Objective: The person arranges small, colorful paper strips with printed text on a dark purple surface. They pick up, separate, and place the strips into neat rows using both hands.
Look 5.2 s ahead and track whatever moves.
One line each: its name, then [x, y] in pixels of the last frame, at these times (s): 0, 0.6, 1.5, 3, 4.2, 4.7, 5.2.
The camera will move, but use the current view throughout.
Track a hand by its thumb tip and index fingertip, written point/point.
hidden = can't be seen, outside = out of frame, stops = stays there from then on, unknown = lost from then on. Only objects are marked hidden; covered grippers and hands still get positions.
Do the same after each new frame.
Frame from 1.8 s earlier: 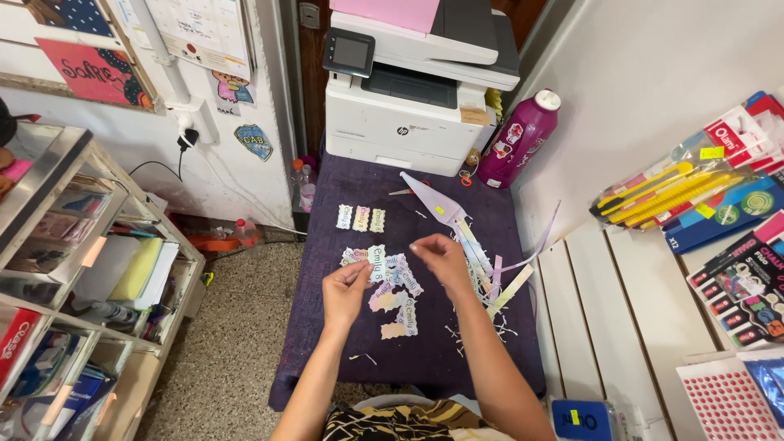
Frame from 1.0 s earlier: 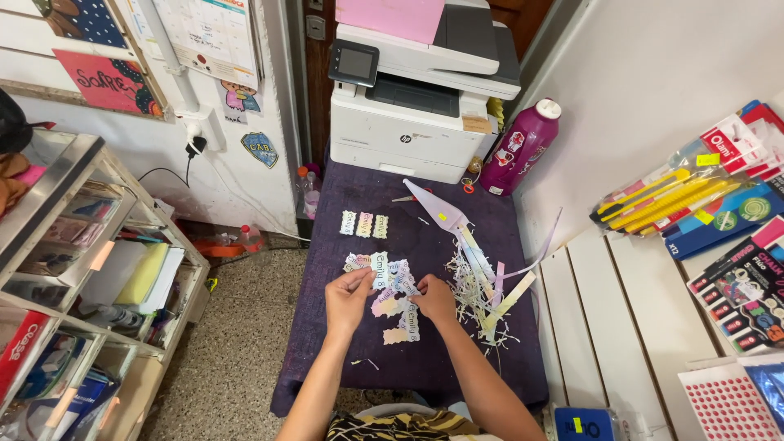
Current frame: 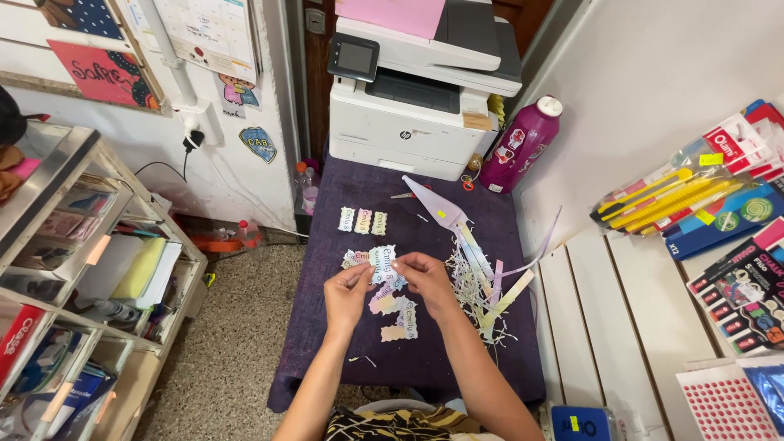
stack of scalloped name labels: [377, 266] [385, 265] [387, 265] [394, 274] [374, 268] [373, 265] [381, 262]
pale pastel name label: [408, 318] [408, 318] [410, 322] [395, 274] hidden hidden hidden
bright blue name label: hidden hidden hidden hidden [399, 278] [400, 283] [402, 258]
left hand: [375, 269]/[371, 262] [382, 269]/[378, 262] [383, 268]/[379, 262] [389, 277]/[384, 269] [370, 272]/[367, 264] [369, 268]/[366, 261] [378, 264]/[374, 259]
right hand: [391, 265]/[394, 263] [387, 267]/[392, 264] [404, 328]/[417, 324] [397, 276]/[401, 271] [403, 287]/[398, 270] [409, 287]/[410, 283] [406, 261]/[409, 255]

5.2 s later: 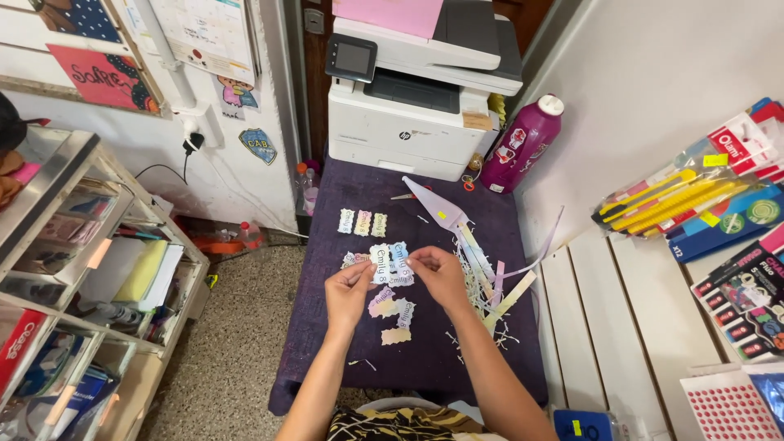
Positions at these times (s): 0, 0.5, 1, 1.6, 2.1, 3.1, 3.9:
bright blue name label: [401, 258] [382, 260] [380, 262] [383, 262] [378, 261] hidden hidden
lavender-blue name label: [405, 315] [405, 315] [405, 315] [406, 315] [402, 274] [386, 260] hidden
right hand: [404, 262]/[408, 256] [387, 263]/[391, 262] [394, 261]/[398, 257] [398, 316]/[414, 321] [407, 281]/[409, 279] [388, 265]/[391, 262] [401, 288]/[403, 277]

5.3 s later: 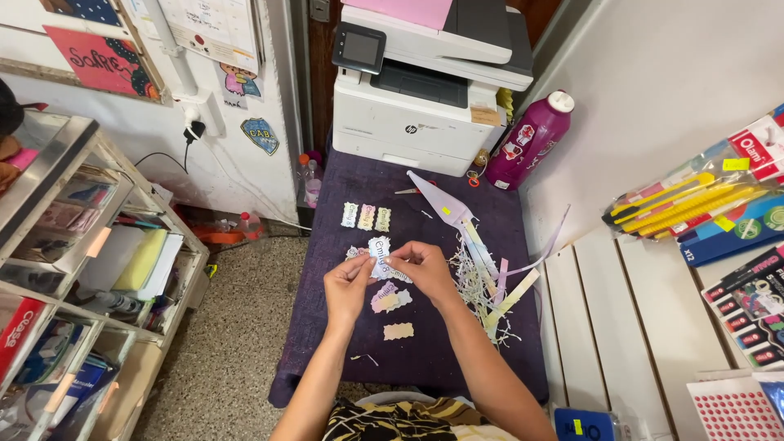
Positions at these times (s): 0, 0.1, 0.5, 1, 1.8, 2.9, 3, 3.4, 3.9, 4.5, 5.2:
stack of scalloped name labels: [380, 258] [377, 258] [375, 257] [371, 258] [373, 261] [359, 264] [360, 263] [363, 258] [378, 254] [389, 256] [405, 236]
pale green name label: [401, 274] [401, 274] [399, 274] [398, 273] [385, 256] [365, 261] [366, 260] [368, 256] hidden hidden hidden
blue and lilac name label: hidden hidden [398, 261] [398, 261] hidden [394, 262] [396, 262] [397, 245] [382, 252] hidden hidden
left hand: [376, 259]/[371, 253] [373, 259]/[369, 252] [372, 259]/[368, 252] [368, 259]/[364, 252] [371, 260]/[367, 253] [361, 264]/[357, 257] [361, 263]/[358, 256] [364, 260]/[360, 253] [376, 257]/[371, 249] [388, 266]/[386, 258] [377, 275]/[370, 266]
right hand: [386, 261]/[388, 256] [386, 258]/[387, 254] [402, 279]/[409, 270] [400, 283]/[407, 274] [387, 263]/[392, 259] [399, 268]/[404, 257] [400, 267]/[405, 260] [403, 249]/[404, 247] [388, 251]/[393, 250] [379, 254]/[388, 235] [409, 242]/[414, 241]

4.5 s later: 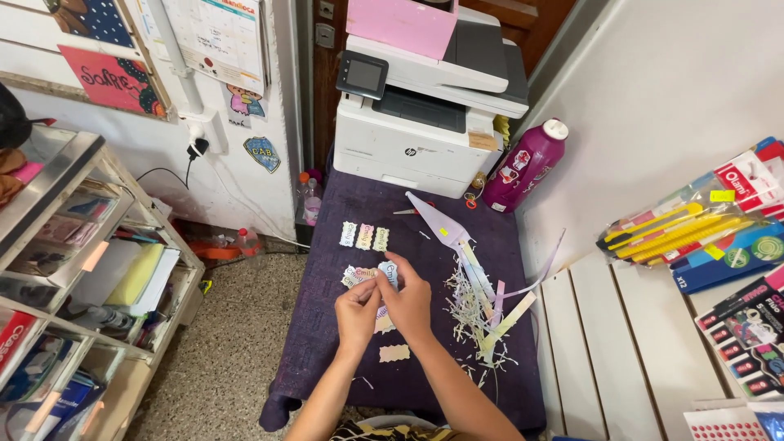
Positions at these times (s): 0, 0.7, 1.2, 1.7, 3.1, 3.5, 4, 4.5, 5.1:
stack of scalloped name labels: [387, 276] [403, 257] [400, 242] [394, 241] stops
pink and yellow name label: [368, 273] [368, 273] [368, 273] [367, 274] [333, 274] [344, 279] [354, 283] [347, 278] [326, 273]
light lilac name label: hidden hidden hidden hidden [356, 275] [382, 277] [365, 280] [354, 277] [335, 273]
left hand: [385, 285]/[384, 277] [374, 294]/[367, 285] [334, 308]/[330, 301] [348, 295]/[344, 287] [336, 283]/[334, 274] [343, 286]/[343, 279] [356, 283]/[356, 277] [351, 281]/[351, 274] [330, 278]/[331, 272]
right hand: [377, 273]/[386, 255] [407, 262]/[411, 260] [403, 244]/[409, 244] [369, 280]/[372, 267] [358, 279]/[360, 273] [378, 279]/[384, 275] [369, 283]/[373, 282] [358, 278]/[362, 278] [352, 287]/[359, 279]

